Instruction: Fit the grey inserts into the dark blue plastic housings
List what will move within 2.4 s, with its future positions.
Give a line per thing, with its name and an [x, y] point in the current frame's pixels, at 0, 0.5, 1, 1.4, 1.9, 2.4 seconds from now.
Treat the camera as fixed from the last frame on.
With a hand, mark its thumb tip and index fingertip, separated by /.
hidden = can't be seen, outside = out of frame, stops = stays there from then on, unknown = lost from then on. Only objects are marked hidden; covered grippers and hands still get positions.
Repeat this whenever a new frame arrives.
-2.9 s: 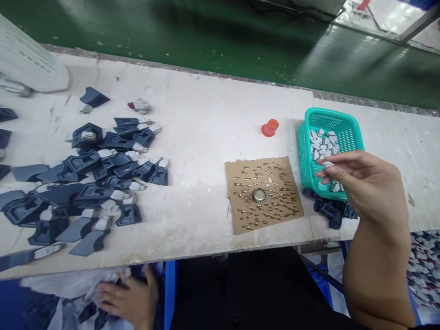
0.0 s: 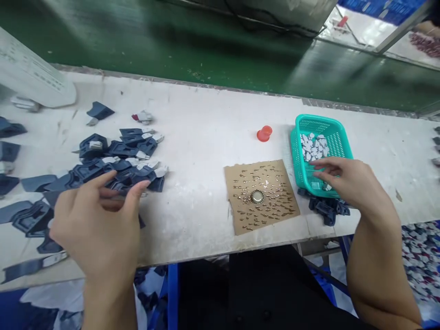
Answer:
grey plastic insert: hidden [313, 169] [321, 181] [310, 191] [305, 206] [296, 203]
left hand: [146, 181]/[113, 173] [154, 263]/[153, 254] [161, 276]/[164, 269] [131, 278]/[121, 275] [168, 309]/[172, 290] [166, 296]/[163, 292]
right hand: [309, 170]/[308, 165] [308, 172]/[310, 167] [314, 188]/[320, 173] [307, 194]/[306, 184] [302, 211]/[303, 200] [295, 206]/[296, 197]

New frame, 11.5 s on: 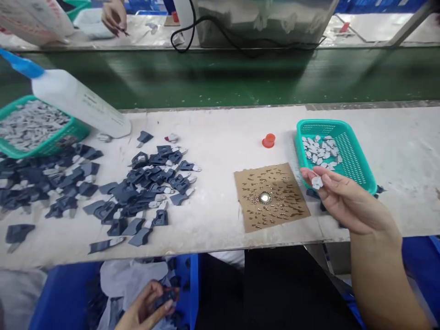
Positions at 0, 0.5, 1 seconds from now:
grey plastic insert: [317, 182] [266, 227] [269, 220]
right hand: [319, 175]/[310, 170] [266, 228]/[267, 194] [266, 229]/[268, 219]

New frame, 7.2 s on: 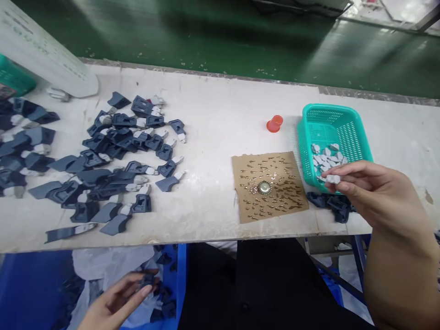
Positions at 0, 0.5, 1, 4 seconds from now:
grey plastic insert: [333, 180] [291, 201] [281, 202] hidden
dark blue plastic housing: [146, 281] [243, 227] [242, 216] hidden
left hand: [152, 282]/[145, 281] [252, 236]/[244, 217] [254, 228]/[243, 214] [165, 282]/[153, 290]
right hand: [332, 184]/[333, 175] [286, 209]/[287, 201] [275, 210]/[282, 199] [328, 195]/[343, 186]

